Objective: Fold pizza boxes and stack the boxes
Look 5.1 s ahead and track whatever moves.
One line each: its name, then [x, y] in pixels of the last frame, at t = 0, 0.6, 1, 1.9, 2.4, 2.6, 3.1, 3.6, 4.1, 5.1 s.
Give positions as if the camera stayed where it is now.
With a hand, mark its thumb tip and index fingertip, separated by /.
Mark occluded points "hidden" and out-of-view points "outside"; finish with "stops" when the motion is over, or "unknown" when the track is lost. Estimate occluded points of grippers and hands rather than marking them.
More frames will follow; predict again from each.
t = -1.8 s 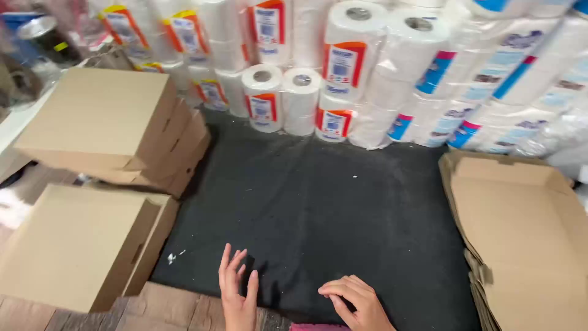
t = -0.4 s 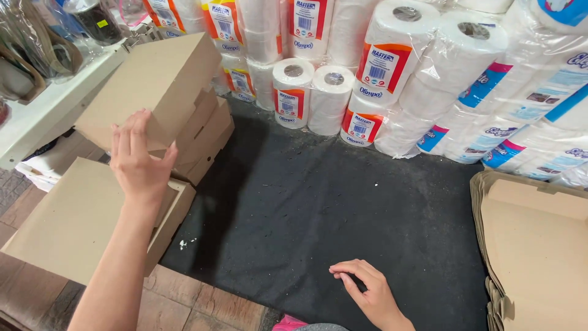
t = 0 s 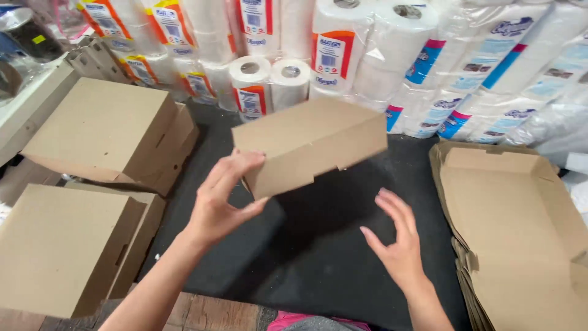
brown cardboard pizza box: [311, 145] [366, 173] [363, 157] [362, 150] [360, 153] [360, 154] [358, 153] [362, 150] [361, 150] [355, 163]
left hand: [268, 194]/[261, 161] [322, 201]/[354, 193] [339, 191]/[364, 166] [349, 203]/[356, 177] [348, 212]/[356, 186] [349, 214]/[358, 187] [347, 207]/[354, 180] [335, 194]/[334, 183] [314, 182]/[313, 190] [315, 237]/[314, 219]
right hand: [365, 228]/[375, 200] [390, 196]/[415, 168] [395, 174]/[405, 138] [412, 187]/[410, 180] [397, 205]/[396, 188] [398, 206]/[399, 191] [421, 197]/[419, 190] [402, 217]/[421, 208] [404, 216]/[420, 208] [404, 158]/[427, 142]

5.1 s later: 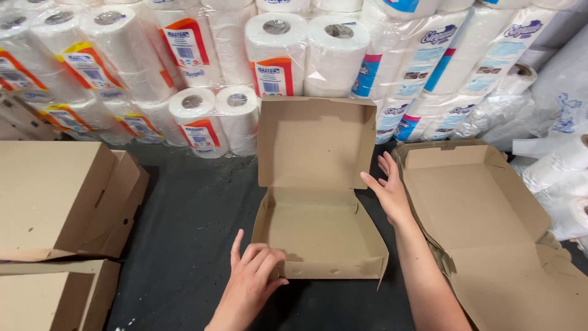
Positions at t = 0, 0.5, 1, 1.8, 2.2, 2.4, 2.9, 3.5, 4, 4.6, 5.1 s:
brown cardboard pizza box: [316, 191] [346, 188] [354, 193] [348, 189] [348, 186] [345, 186] [325, 196] [274, 205] [283, 205] stops
left hand: [287, 279]/[283, 262] [241, 270]/[264, 251] [326, 246]/[329, 242] [316, 228]/[323, 235] [314, 227]/[321, 233] [317, 225]/[320, 233] [290, 234]/[288, 238] [304, 263]/[301, 241] [319, 252]/[319, 248] stops
right hand: [365, 174]/[384, 153] [425, 175]/[426, 181] [420, 217]/[422, 211] [350, 244]/[348, 235] [346, 240]/[342, 239] [344, 242]/[339, 241] [370, 243]/[377, 224] [320, 255]/[318, 253] [376, 256]/[386, 251] [370, 259]/[370, 264] [406, 256]/[400, 265]

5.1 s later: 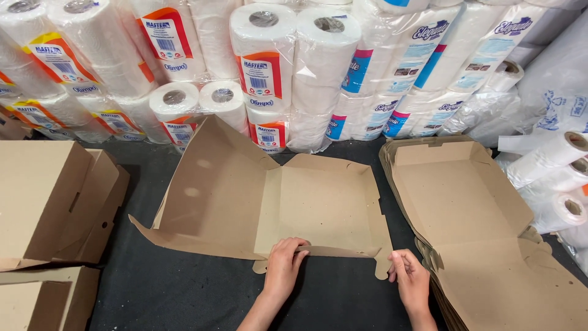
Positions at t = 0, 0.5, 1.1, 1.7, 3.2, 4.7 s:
brown cardboard pizza box: [272, 204] [270, 217] [289, 222] [239, 163] [291, 197] [292, 205]
left hand: [307, 251]/[308, 249] [322, 265]/[323, 256] [321, 169]/[321, 157] [104, 170]/[132, 138] [273, 249]/[292, 248] [187, 262]/[187, 255]
right hand: [394, 253]/[388, 262] [390, 242]/[385, 228] [430, 243]/[415, 228] [404, 241]/[387, 227] [374, 257]/[373, 253] [306, 265]/[303, 259]

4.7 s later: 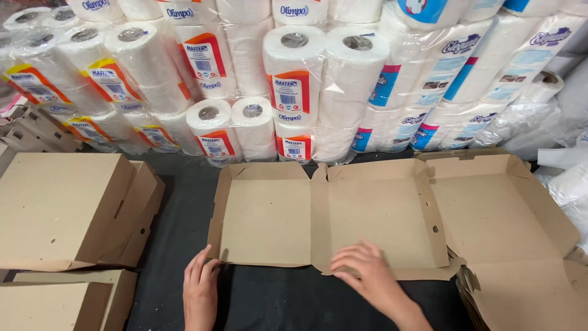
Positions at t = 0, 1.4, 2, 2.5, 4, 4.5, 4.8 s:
brown cardboard pizza box: [320, 216] [316, 216] [317, 221] [320, 222] [491, 304] outside [581, 309]
left hand: [218, 269]/[218, 262] [211, 265]/[216, 263] [188, 289]/[162, 274] [240, 282]/[234, 270] [340, 295]/[330, 257] [454, 207]/[456, 189] [457, 226]/[440, 209]
right hand: [334, 277]/[331, 271] [283, 258]/[271, 259] [361, 272]/[360, 259] [428, 269]/[434, 255] outside outside outside

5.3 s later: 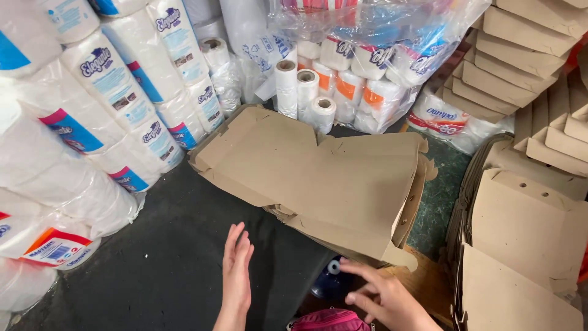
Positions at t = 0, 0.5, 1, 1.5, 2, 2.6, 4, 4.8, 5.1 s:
brown cardboard pizza box: outside outside outside outside outside outside [119, 274] [99, 263] [102, 265]
left hand: [245, 240]/[243, 225] outside outside outside outside outside [143, 306]/[114, 290] [151, 298]/[112, 297] [158, 301]/[120, 289]
right hand: [348, 299]/[339, 268] outside outside outside outside outside [153, 263]/[132, 226] [159, 227]/[150, 218] [174, 243]/[163, 235]

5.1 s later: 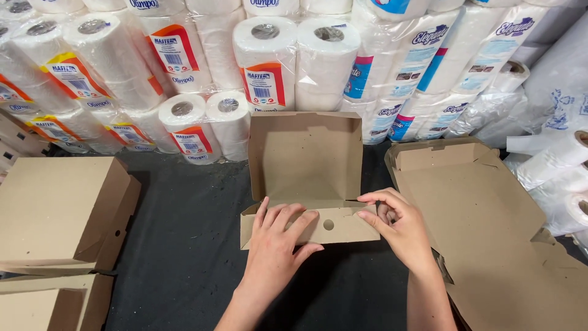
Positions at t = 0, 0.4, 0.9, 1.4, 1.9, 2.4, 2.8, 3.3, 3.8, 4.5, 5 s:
brown cardboard pizza box: [308, 184] [304, 190] [305, 190] [305, 190] [306, 185] [306, 190] [306, 195] [305, 193] [309, 190] [307, 211] [353, 197]
left hand: [325, 246]/[314, 215] [324, 258]/[318, 223] [324, 259]/[319, 226] [323, 248]/[314, 219] [261, 219]/[259, 217] [265, 237]/[259, 230] [264, 246]/[251, 245] [260, 228]/[261, 241] [235, 207]/[243, 220] [296, 285]/[288, 280] [281, 277]/[280, 278]
right hand: [360, 214]/[359, 201] [361, 227]/[354, 206] [365, 227]/[360, 210] [376, 254]/[382, 214] [371, 247]/[388, 236] [371, 250]/[385, 238] [370, 254]/[383, 242] [373, 254]/[385, 244] [376, 254]/[389, 244] [365, 182]/[374, 158] [429, 175]/[432, 171]

